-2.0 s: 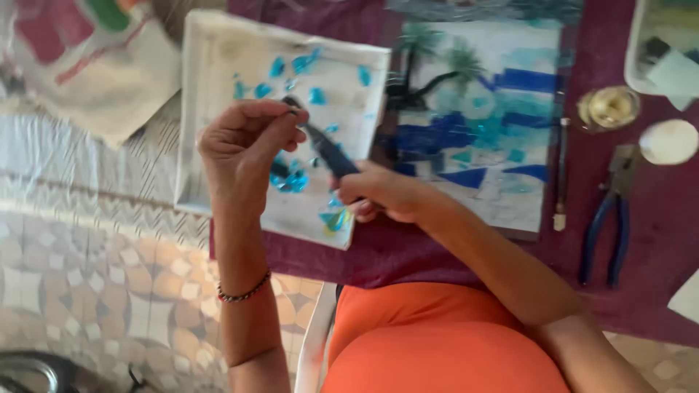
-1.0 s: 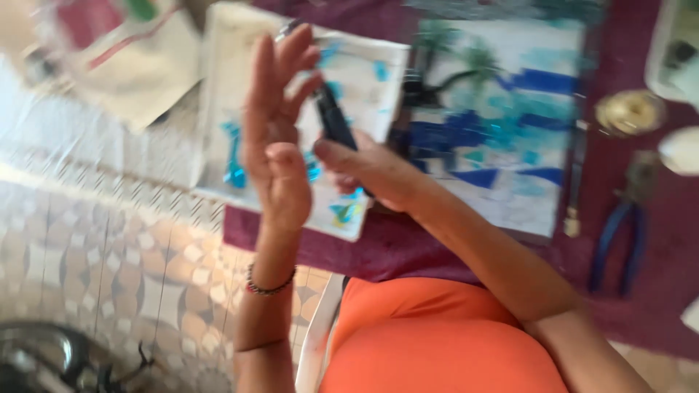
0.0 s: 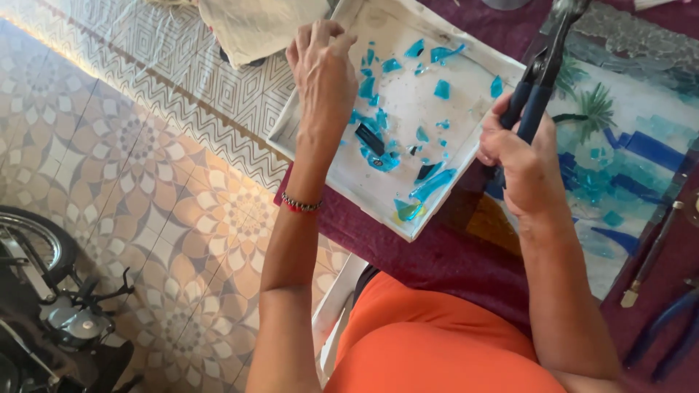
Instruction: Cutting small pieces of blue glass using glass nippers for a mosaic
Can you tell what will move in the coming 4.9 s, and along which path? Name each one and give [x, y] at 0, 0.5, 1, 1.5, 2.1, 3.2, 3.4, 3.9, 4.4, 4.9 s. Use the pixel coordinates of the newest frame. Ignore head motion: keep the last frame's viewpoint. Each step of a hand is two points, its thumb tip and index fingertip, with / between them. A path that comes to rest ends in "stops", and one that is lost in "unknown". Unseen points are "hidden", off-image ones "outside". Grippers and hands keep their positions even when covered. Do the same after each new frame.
wheeled glass nippers with dark blue handles: [538, 85] [518, 91] [501, 89] [491, 91] [473, 104] [467, 106] [466, 106] [478, 100] [484, 95] [488, 95]
small turquoise glass piece: hidden hidden [401, 53] [409, 71] [405, 61] [407, 64] [415, 61] hidden hidden hidden
left hand: [334, 56]/[352, 36] [357, 49]/[351, 56] [400, 67]/[388, 28] [411, 80]/[400, 51] [400, 70]/[402, 63] [399, 63]/[402, 63] [411, 69]/[410, 58] [396, 88]/[401, 88] [397, 109]/[394, 103] [379, 97]/[387, 84]
right hand: [485, 133]/[495, 118] [474, 141]/[481, 121] [467, 149]/[468, 129] [459, 155]/[461, 133] [451, 171]/[447, 147] [454, 175]/[444, 150] [459, 176]/[445, 151] [459, 173]/[444, 141] [465, 169]/[452, 139] [468, 169]/[455, 136]

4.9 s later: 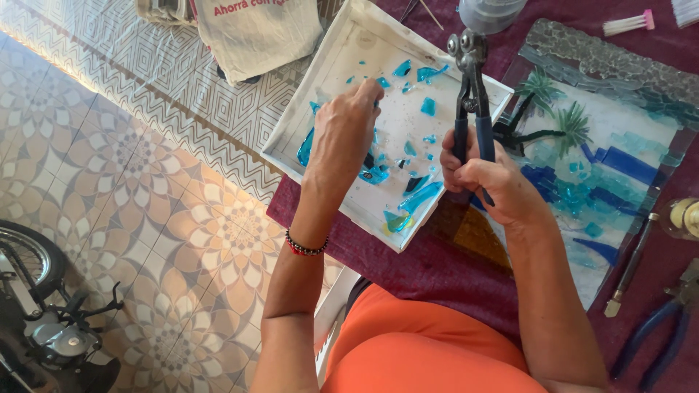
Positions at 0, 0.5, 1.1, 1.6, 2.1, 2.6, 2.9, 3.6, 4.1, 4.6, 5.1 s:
wheeled glass nippers with dark blue handles: [472, 109] [465, 112] [448, 119] [431, 127] [428, 131] [428, 129] [427, 130] [425, 132] [423, 133] [421, 134] [437, 124]
small turquoise glass piece: hidden hidden [376, 73] [383, 74] [393, 85] [393, 85] [393, 85] [389, 88] stops
left hand: [370, 111]/[378, 98] [377, 100]/[382, 96] [378, 83]/[376, 74] [385, 85]/[381, 72] [397, 90]/[399, 80] [396, 91]/[394, 76] [393, 92]/[394, 77] [390, 96]/[388, 80] [386, 93]/[386, 79] [387, 95]/[387, 86] [389, 99]/[384, 83]
right hand: [455, 179]/[442, 148] [447, 182]/[435, 153] [439, 184]/[429, 161] [426, 194]/[416, 172] [431, 198]/[413, 176] [432, 195]/[417, 184] [430, 192]/[419, 185] [426, 192]/[418, 184] [425, 192]/[418, 184] [421, 192]/[418, 187] [440, 185]/[426, 170]

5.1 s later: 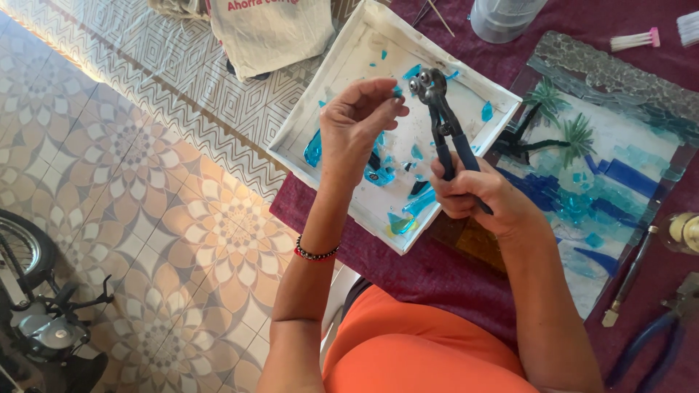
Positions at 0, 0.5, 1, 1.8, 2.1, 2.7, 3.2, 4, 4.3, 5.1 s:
wheeled glass nippers with dark blue handles: [446, 129] [445, 128] [443, 130] [440, 134] [437, 135] [439, 132] [433, 137] [430, 139] stops
right hand: [445, 189]/[433, 173] [448, 191]/[433, 176] [446, 194]/[431, 177] [445, 201]/[428, 182] [443, 202]/[424, 183] [443, 197]/[427, 179] [441, 205]/[424, 184] [435, 195]/[425, 186] [432, 193]/[423, 188] [432, 195]/[418, 186]

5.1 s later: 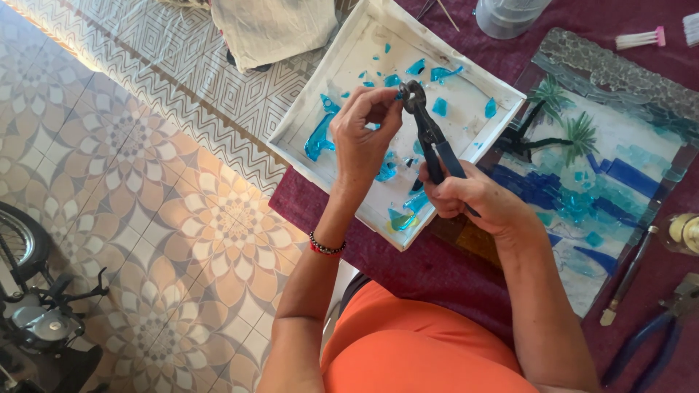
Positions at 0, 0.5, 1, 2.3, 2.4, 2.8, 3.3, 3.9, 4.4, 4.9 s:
small turquoise glass piece: [399, 95] [399, 95] [400, 96] [389, 104] [390, 104] [387, 106] [388, 104] [389, 104] [389, 103] [392, 98]
left hand: [398, 100]/[397, 91] [399, 100]/[396, 93] [401, 102]/[398, 91] [394, 119]/[371, 89] [395, 118]/[373, 88] [394, 117]/[377, 85] [392, 114]/[377, 79] [392, 114]/[380, 70] [395, 116]/[379, 73] [393, 103]/[393, 99]
right hand: [434, 192]/[421, 182] [433, 193]/[421, 188] [431, 191]/[425, 185] [430, 195]/[429, 191] [432, 196]/[430, 195] [431, 198]/[426, 192] [434, 200]/[423, 192] [433, 202]/[424, 194] [430, 198]/[427, 193] [426, 197]/[416, 189]

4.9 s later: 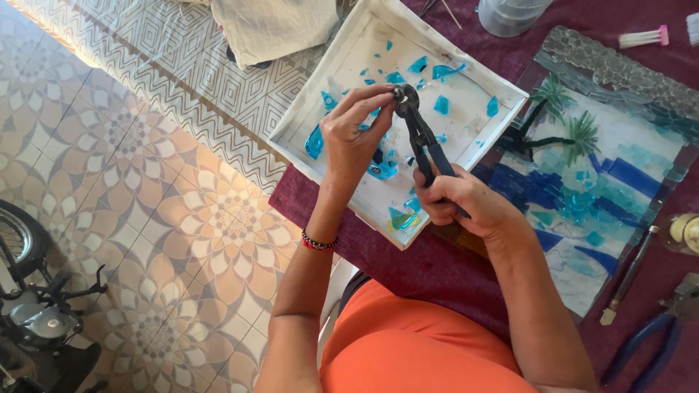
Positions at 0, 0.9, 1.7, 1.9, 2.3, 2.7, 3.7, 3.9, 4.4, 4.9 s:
right hand: [428, 195]/[418, 187] [421, 194]/[411, 186] [422, 193]/[412, 186] [421, 193]/[412, 187] [422, 191]/[414, 185] [425, 192]/[410, 185] [420, 194]/[407, 186] [418, 193]/[405, 186] stops

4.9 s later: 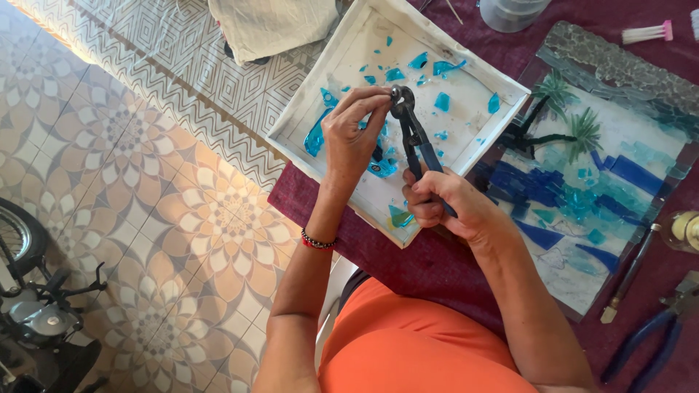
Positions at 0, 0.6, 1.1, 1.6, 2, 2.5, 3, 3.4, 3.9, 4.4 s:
wheeled glass nippers with dark blue handles: [414, 139] [419, 134] [444, 119] [443, 120] [442, 121] [437, 124] [431, 128] stops
small turquoise glass piece: [391, 96] [389, 91] [381, 86] [384, 84] [385, 83] [387, 81] [398, 80] stops
left hand: [388, 97]/[393, 98] [386, 95]/[387, 90] [376, 90]/[378, 82] [387, 92]/[380, 84] [385, 91]/[376, 69] [388, 91]/[380, 77] [393, 88]/[395, 72] [389, 86]/[396, 72] [391, 89]/[398, 78] [389, 89]/[396, 81]
right hand: [414, 188]/[407, 186] [418, 185]/[411, 181] [442, 176]/[431, 165] [441, 178]/[430, 167] [440, 178]/[429, 168] [438, 180]/[425, 170] [435, 193]/[415, 175] [439, 196]/[419, 178] [438, 194]/[422, 184] [427, 188]/[422, 183]

